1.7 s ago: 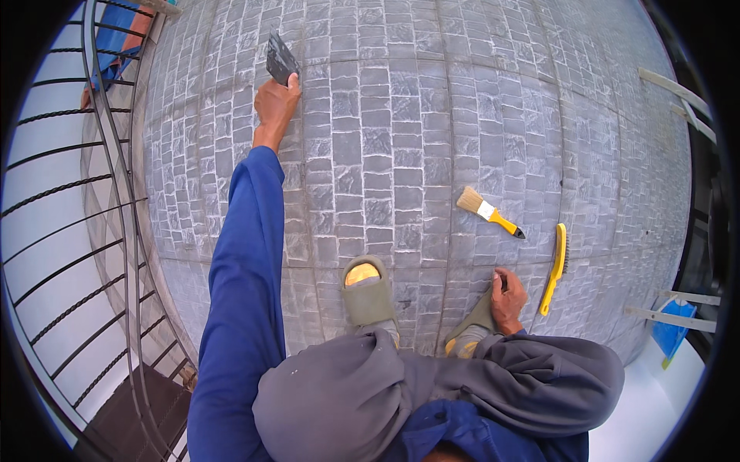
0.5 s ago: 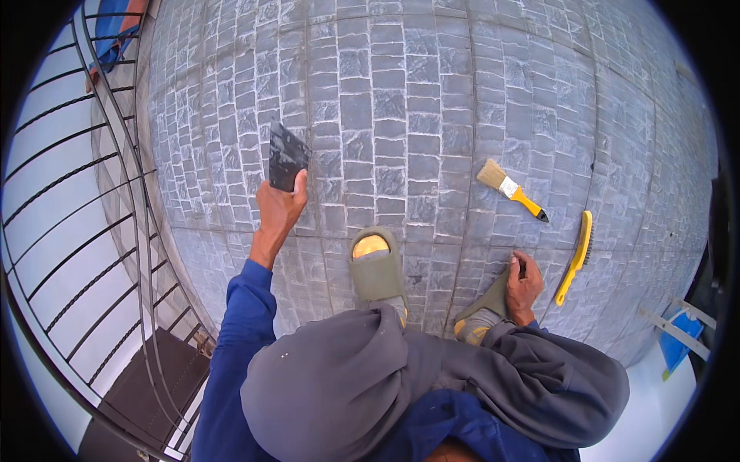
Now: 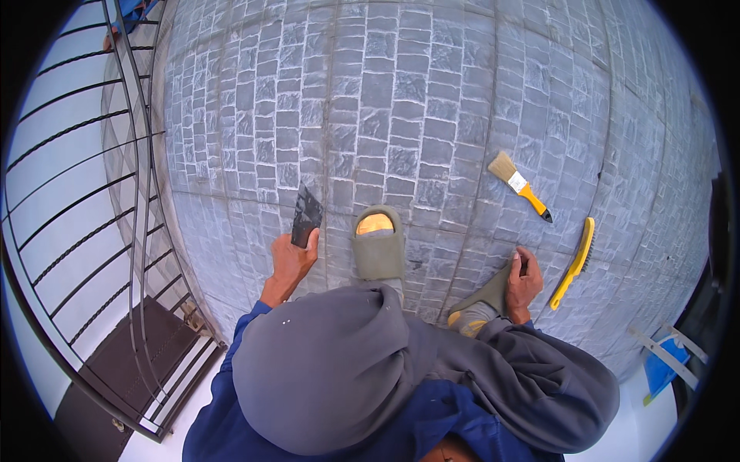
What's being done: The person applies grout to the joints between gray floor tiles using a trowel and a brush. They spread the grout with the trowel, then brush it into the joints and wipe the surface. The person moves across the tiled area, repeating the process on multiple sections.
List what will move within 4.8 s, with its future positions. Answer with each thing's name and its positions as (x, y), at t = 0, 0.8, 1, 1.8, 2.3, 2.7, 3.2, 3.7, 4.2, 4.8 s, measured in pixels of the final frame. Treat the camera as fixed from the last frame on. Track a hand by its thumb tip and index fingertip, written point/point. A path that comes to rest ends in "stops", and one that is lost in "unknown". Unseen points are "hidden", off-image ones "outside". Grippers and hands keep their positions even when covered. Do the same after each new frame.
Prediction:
flat metal scraper trowel: (306, 216) (239, 280) (247, 282) (253, 285) (252, 285) (252, 284) (252, 287) (251, 286) (249, 285) (246, 283)
yellow-handled paintbrush: (521, 187) (526, 186) (528, 185) (320, 211) (316, 173) outside (313, 29) (338, 2) (323, 134) (326, 167)
left hand: (316, 232)/(308, 244) (236, 271)/(252, 270) (241, 272)/(261, 274) (251, 274)/(270, 276) (250, 272)/(271, 277) (251, 273)/(273, 278) (252, 273)/(268, 277) (250, 274)/(271, 278) (248, 272)/(265, 281) (244, 255)/(258, 266)
right hand: (518, 256)/(520, 250) (541, 219)/(551, 205) (554, 215)/(564, 206) (335, 202)/(336, 190) (345, 158)/(345, 147) outside (328, 10)/(333, 9) outside (333, 128)/(332, 122) (316, 155)/(324, 153)

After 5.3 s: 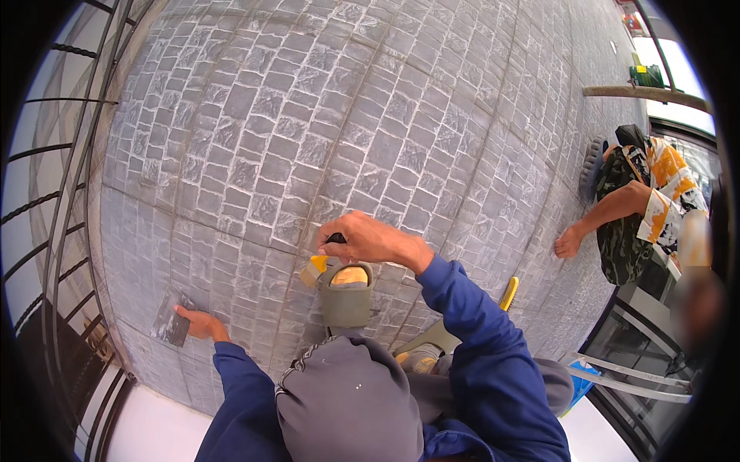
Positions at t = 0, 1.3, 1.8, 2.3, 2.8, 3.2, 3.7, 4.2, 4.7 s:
flat metal scraper trowel: (173, 318) (172, 318) (150, 308) (311, 41) (351, 29) (343, 55) (276, 227) (246, 148) (307, 55)
yellow-handled paintbrush: (319, 262) (328, 198) (469, 211) (434, 291) (421, 296) stops
left hand: (174, 303)/(184, 310) (172, 304)/(178, 310) (149, 296)/(156, 297) (326, 48)/(322, 62) (363, 43)/(346, 59) (349, 82)/(334, 90) (291, 241)/(279, 250) (266, 169)/(256, 167) (323, 68)/(316, 72)
right hand: (318, 250)/(321, 248) (343, 185)/(334, 179) (492, 222)/(487, 207) (455, 308)/(450, 301) (442, 305)/(438, 300) (443, 305)/(439, 301) (445, 304)/(440, 300) (433, 307)/(430, 302) (431, 309)/(431, 310)

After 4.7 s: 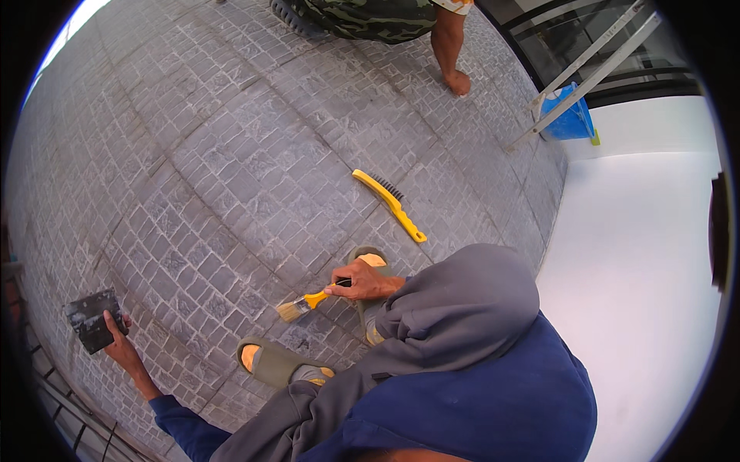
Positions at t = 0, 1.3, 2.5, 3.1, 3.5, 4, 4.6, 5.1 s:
flat metal scraper trowel: (96, 320) (88, 272) (158, 386) (95, 302) (86, 268) (135, 320) (215, 387) (241, 450)
yellow-handled paintbrush: (312, 300) (308, 296) (306, 297) (318, 291) (319, 289) (322, 286) (330, 278) (242, 299)
left hand: (103, 314)/(109, 311) (99, 270)/(104, 276) (156, 369)/(164, 374) (106, 296)/(113, 300) (99, 264)/(109, 274) (151, 325)/(157, 334) (229, 388)/(238, 398) (241, 443)/(244, 439)
right hand: (328, 292)/(337, 287) (325, 280)/(338, 285) (323, 284)/(332, 287) (336, 274)/(351, 281) (337, 272)/(353, 280) (340, 268)/(355, 277) (343, 256)/(359, 264) (230, 274)/(252, 256)

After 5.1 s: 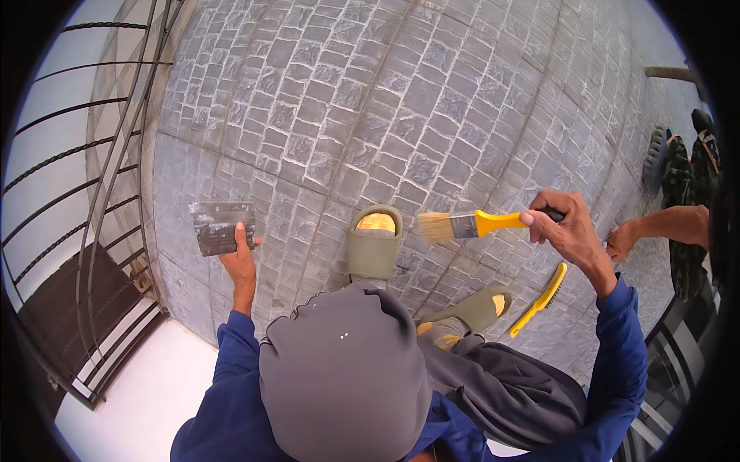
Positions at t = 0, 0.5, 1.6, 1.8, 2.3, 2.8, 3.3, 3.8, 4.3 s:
flat metal scraper trowel: (223, 228) (217, 258) (216, 261) (215, 260) (213, 256) (226, 168) (408, 4) (567, 192) (552, 292)
yellow-handled paintbrush: (483, 223) (373, 116) outside (372, 86) outside (524, 231) (628, 175) (522, 339) (537, 332)
left hand: (235, 227)/(239, 226) (218, 243)/(230, 251) (216, 244)/(224, 254) (217, 245)/(228, 255) (217, 240)/(230, 249) (241, 168)/(239, 158) (425, 24)/(406, 10) (558, 200)/(549, 166) (538, 293)/(540, 285)
right hand: (522, 215)/(530, 226) (393, 110)/(416, 106) outside (405, 83)/(424, 78) outside/(587, 7) (545, 252)/(531, 267) (617, 205)/(595, 203) (504, 346)/(493, 341) (517, 338)/(513, 329)

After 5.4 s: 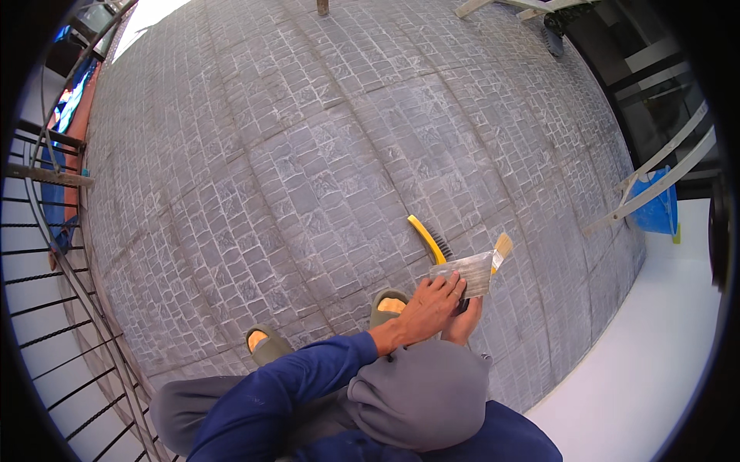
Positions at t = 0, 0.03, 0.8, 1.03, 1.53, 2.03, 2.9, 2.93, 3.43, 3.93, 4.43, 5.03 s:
flat metal scraper trowel: (462, 275) (461, 272) (447, 246) (489, 270) (520, 277) (404, 228) (415, 231) (411, 233) (397, 230) stops
yellow-handled paintbrush: (497, 259) (497, 257) (492, 249) (521, 285) (540, 285) (441, 188) (418, 216) (414, 218) (401, 216) stops
yellow wire brush: (429, 239) (429, 239) (429, 239) (429, 239) (434, 244) (112, 163) (145, 264) (143, 265) (143, 243) (167, 238) (178, 314) (151, 284)
left hand: (455, 307)/(461, 281) (455, 301)/(460, 277) (450, 283)/(450, 274) (451, 287)/(458, 275) (439, 287)/(439, 284) (112, 180)/(110, 161) (153, 291)/(140, 270) (150, 292)/(137, 270) (146, 278)/(138, 260) (153, 294)/(143, 266) (188, 346)/(196, 345) (158, 310)/(165, 301)
right hand: (479, 293)/(468, 280) (476, 289)/(466, 277) (469, 260)/(460, 253) (499, 280)/(500, 272) (525, 286)/(523, 276) (418, 223)/(431, 220) (420, 241)/(439, 227) (413, 240)/(431, 226) (262, 306)/(270, 309) (208, 347)/(215, 337) (145, 263)/(156, 260) (211, 199)/(207, 183)

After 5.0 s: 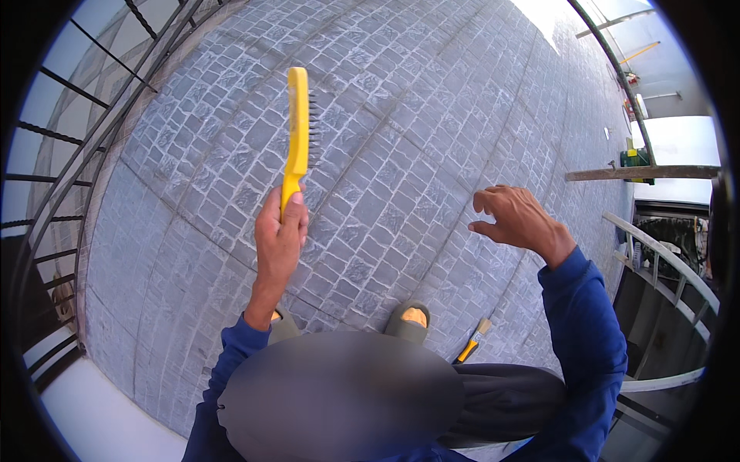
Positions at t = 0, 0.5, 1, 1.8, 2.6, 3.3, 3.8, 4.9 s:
yellow wire brush: (297, 144) (121, 203) (136, 202) (174, 164) (153, 181) (280, 165) (309, 156) (289, 144)
left hand: (296, 194)/(305, 191) (131, 227)/(138, 222) (128, 230)/(129, 232) (174, 188)/(184, 182) (159, 197)/(162, 186) (269, 202)/(270, 189) (297, 206)/(285, 196) (280, 202)/(272, 202)
right hand: (472, 225)/(481, 211) (390, 143)/(399, 136) (384, 152)/(400, 141) (383, 154)/(401, 143) (522, 276)/(521, 274) (443, 359)/(453, 367) (437, 353)/(441, 362) (558, 391)/(548, 377)

